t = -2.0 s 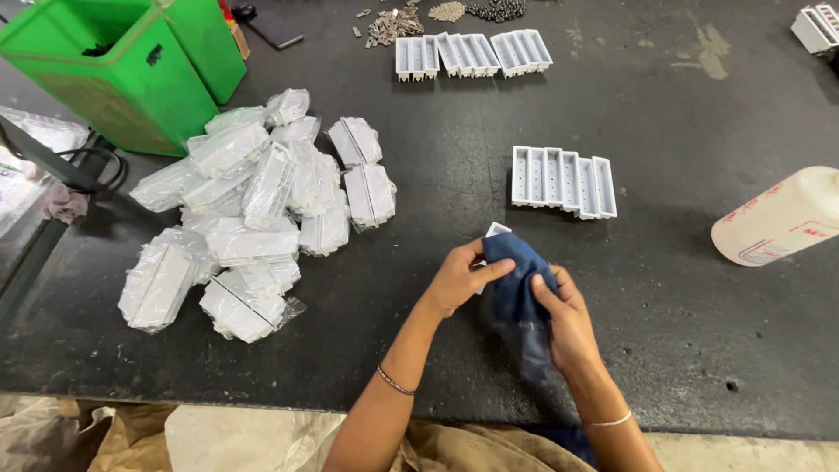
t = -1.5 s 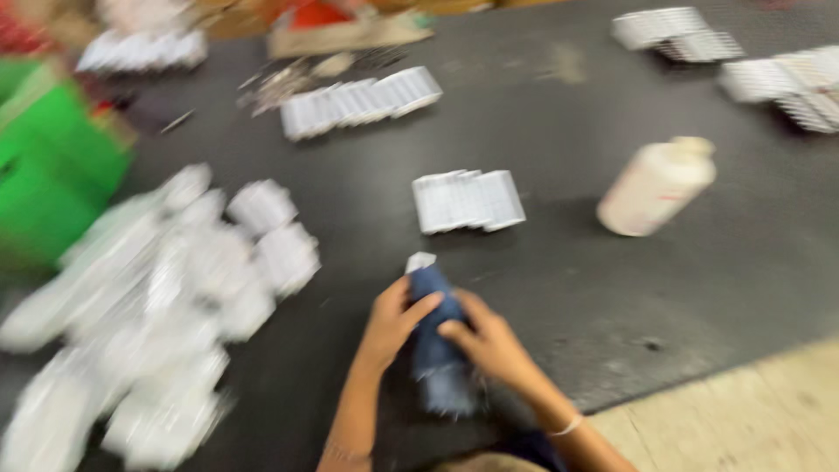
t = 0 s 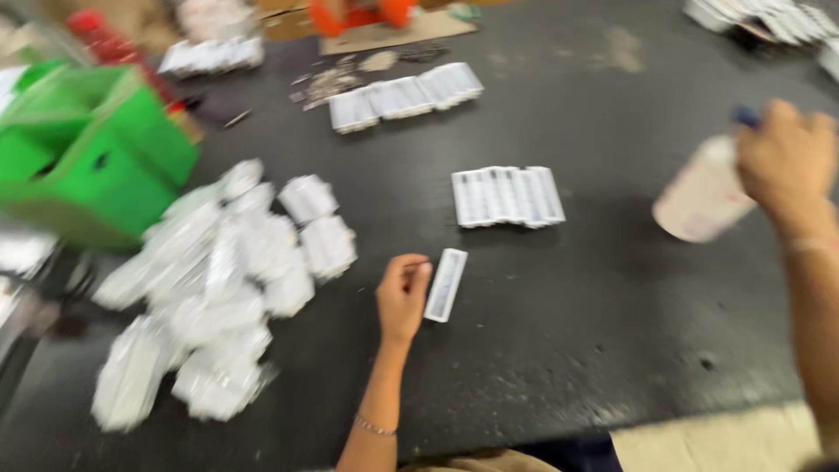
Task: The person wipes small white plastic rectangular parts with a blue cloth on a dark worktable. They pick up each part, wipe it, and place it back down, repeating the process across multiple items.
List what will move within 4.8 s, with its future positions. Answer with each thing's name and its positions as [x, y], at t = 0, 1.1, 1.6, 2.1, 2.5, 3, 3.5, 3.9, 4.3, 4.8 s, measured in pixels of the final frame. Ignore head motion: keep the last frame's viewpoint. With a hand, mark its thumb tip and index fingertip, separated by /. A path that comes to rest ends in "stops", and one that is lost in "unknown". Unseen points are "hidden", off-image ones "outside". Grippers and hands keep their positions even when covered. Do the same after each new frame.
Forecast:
blue cloth: [747, 118] hidden hidden [651, 186] [488, 296] [420, 261] [422, 265] [404, 329] [407, 282] [471, 349]
white rectangular plastic part: [446, 285] [462, 280] [459, 273] [459, 277] [429, 291] [437, 305] [440, 314] [420, 283] [428, 302] [409, 284]
white plastic bottle: [708, 190] hidden hidden hidden [680, 220] stops
left hand: [424, 266]/[421, 260] [476, 300]/[446, 259] [446, 303]/[433, 265] [429, 262]/[437, 260] [413, 256]/[444, 261] [424, 263]/[440, 256] [420, 270]/[439, 268] [402, 256]/[419, 265] [405, 265]/[415, 256] [384, 251]/[409, 257]

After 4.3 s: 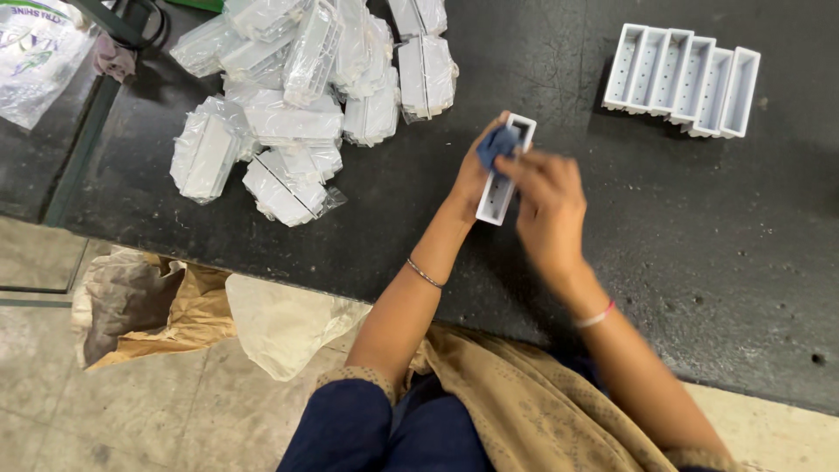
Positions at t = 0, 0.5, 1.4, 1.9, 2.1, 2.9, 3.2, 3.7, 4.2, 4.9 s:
blue cloth: [498, 147] [536, 242] [561, 103] [585, 164] [585, 147] [547, 136] [560, 130] [489, 185] [500, 169] [511, 164]
white rectangular plastic part: [502, 177] [492, 150] [528, 167] [529, 170] [532, 179] [525, 194] [529, 192] [512, 131] [504, 124] [512, 126]
left hand: [496, 126]/[509, 120] [480, 101]/[505, 118] [538, 107]/[557, 119] [536, 109]/[539, 137] [541, 122]/[540, 149] [539, 146]/[550, 140] [546, 138]/[558, 133] [495, 87]/[507, 112] [476, 82]/[492, 107] [493, 84]/[509, 107]
right hand: [529, 180]/[503, 159] [545, 241]/[536, 225] [584, 122]/[577, 101] [595, 138]/[594, 118] [590, 147]/[598, 119] [553, 166]/[551, 146] [568, 155]/[567, 136] [519, 211]/[505, 197] [524, 197]/[520, 179] [529, 191]/[523, 175]

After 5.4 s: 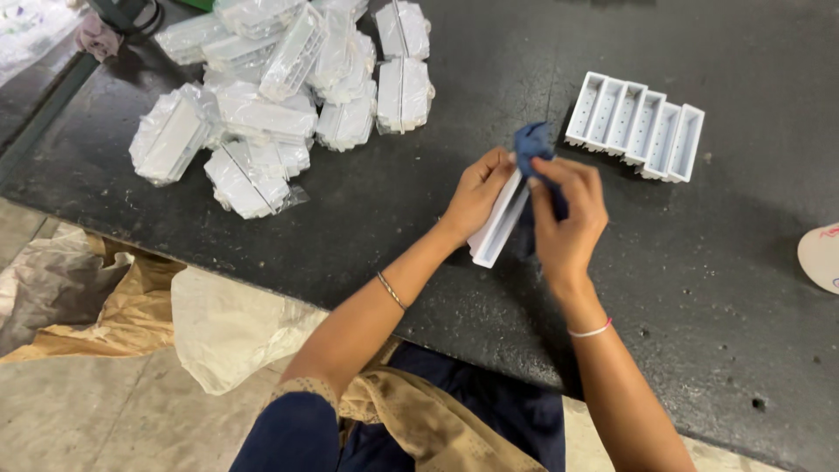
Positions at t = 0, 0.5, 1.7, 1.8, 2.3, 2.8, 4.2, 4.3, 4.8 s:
blue cloth: [535, 160] [541, 176] [538, 172] [548, 185] [572, 184] [560, 166] [485, 232] [550, 195] [569, 195]
white rectangular plastic part: [499, 218] [507, 218] [507, 220] [514, 214] [479, 183] [500, 201] [462, 169] [454, 166] [451, 167]
left hand: [513, 158]/[516, 178] [513, 157]/[509, 180] [515, 163]/[508, 177] [513, 161]/[513, 183] [469, 126]/[498, 146] [503, 145]/[511, 169] [448, 120]/[468, 140] [441, 111]/[465, 137] [434, 112]/[462, 140]
right hand: [534, 179]/[539, 163] [542, 175]/[555, 161] [538, 175]/[551, 166] [546, 170]/[559, 162] [580, 160]/[595, 151] [558, 175]/[569, 160] [514, 243]/[508, 231] [556, 196]/[561, 184] [571, 181]/[583, 170]

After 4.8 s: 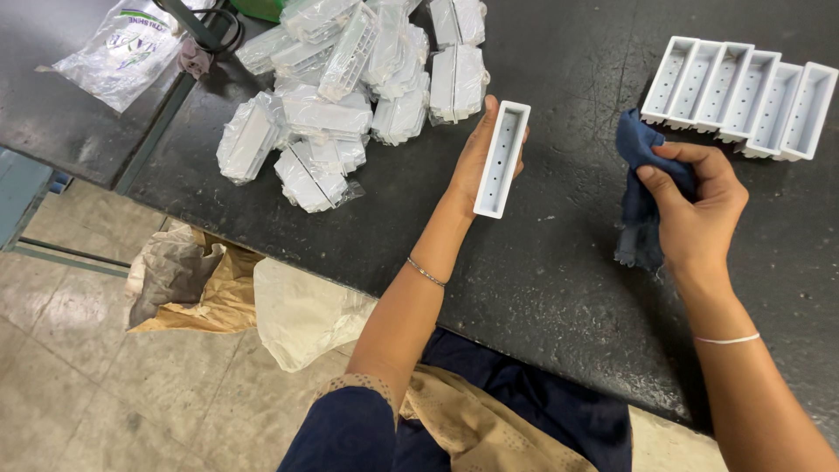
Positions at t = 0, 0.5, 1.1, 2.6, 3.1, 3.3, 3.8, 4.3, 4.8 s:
blue cloth: [642, 184] [678, 171] outside [671, 178] [633, 177] [614, 176] [644, 174] [646, 174] [524, 209]
white rectangular plastic part: [501, 159] [505, 159] [521, 148] [577, 55] stops
white rectangular plastic part: [669, 79] [669, 79] [669, 79] [613, 137] [618, 154] [627, 149] [618, 150] [564, 185] [548, 159]
left hand: [486, 101]/[517, 129] [490, 107]/[522, 105] [503, 112]/[512, 88] [574, 153]/[563, 107] [596, 170]/[598, 139] [593, 169]/[591, 142] [587, 169]/[587, 137] [558, 132]/[584, 146] [533, 116]/[556, 133]
right hand: [644, 168]/[660, 155] [683, 152]/[705, 139] outside [673, 155]/[690, 141] [633, 166]/[648, 151] [612, 171]/[627, 157] [649, 163]/[664, 152] [643, 163]/[662, 143] [551, 238]/[548, 220]

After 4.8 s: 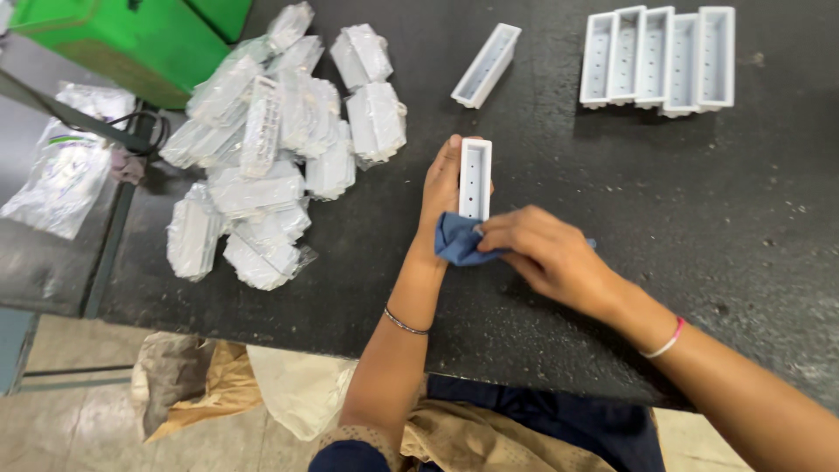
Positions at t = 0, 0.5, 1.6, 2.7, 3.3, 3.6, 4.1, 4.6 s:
blue cloth: [465, 239] [490, 200] [566, 182] [529, 196] [535, 182] [543, 177] [557, 159] [590, 135]
white rectangular plastic part: [475, 184] [498, 214] [498, 199] [461, 50] [468, 32] outside [500, 1] [500, 1]
white rectangular plastic part: [598, 59] [598, 59] [598, 59] [598, 59] [598, 59] [598, 59] [598, 59] [546, 61]
left hand: [453, 140]/[483, 148] [485, 151]/[509, 160] [473, 145]/[484, 125] [460, 56]/[450, 45] [488, 69]/[486, 33] [512, 30]/outside [558, 20]/[537, 25] [526, 62]/[517, 74]
right hand: [501, 258]/[489, 244] [521, 224]/[517, 206] [562, 165]/[576, 148] [524, 189]/[527, 170] [527, 167]/[533, 148] [541, 148]/[551, 133] [556, 135]/[567, 119] [589, 113]/[606, 96]

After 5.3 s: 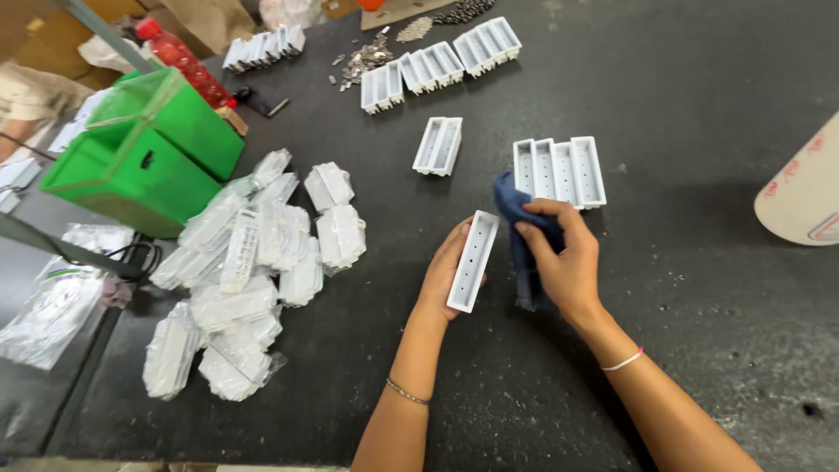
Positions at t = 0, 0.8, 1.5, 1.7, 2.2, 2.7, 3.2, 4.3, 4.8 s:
blue cloth: [524, 233] [518, 204] [449, 262] [496, 215] [438, 317] [431, 319] [496, 238] [521, 250] [521, 267]
white rectangular plastic part: [473, 261] [495, 269] [479, 253] [494, 275] [453, 248] [458, 252] [432, 250] [492, 274] [455, 254]
left hand: [466, 225]/[485, 217] [487, 228]/[505, 222] [465, 223]/[480, 216] [490, 230]/[502, 221] [435, 217]/[452, 207] [447, 222]/[466, 216] [420, 219]/[439, 210] [485, 235]/[496, 222] [430, 221]/[460, 223]
right hand: [522, 227]/[530, 210] [534, 226]/[537, 212] [481, 283]/[472, 270] [515, 231]/[514, 220] [474, 319]/[460, 315] [471, 320]/[450, 319] [510, 250]/[511, 237] [522, 233]/[535, 223] [517, 237]/[528, 225]

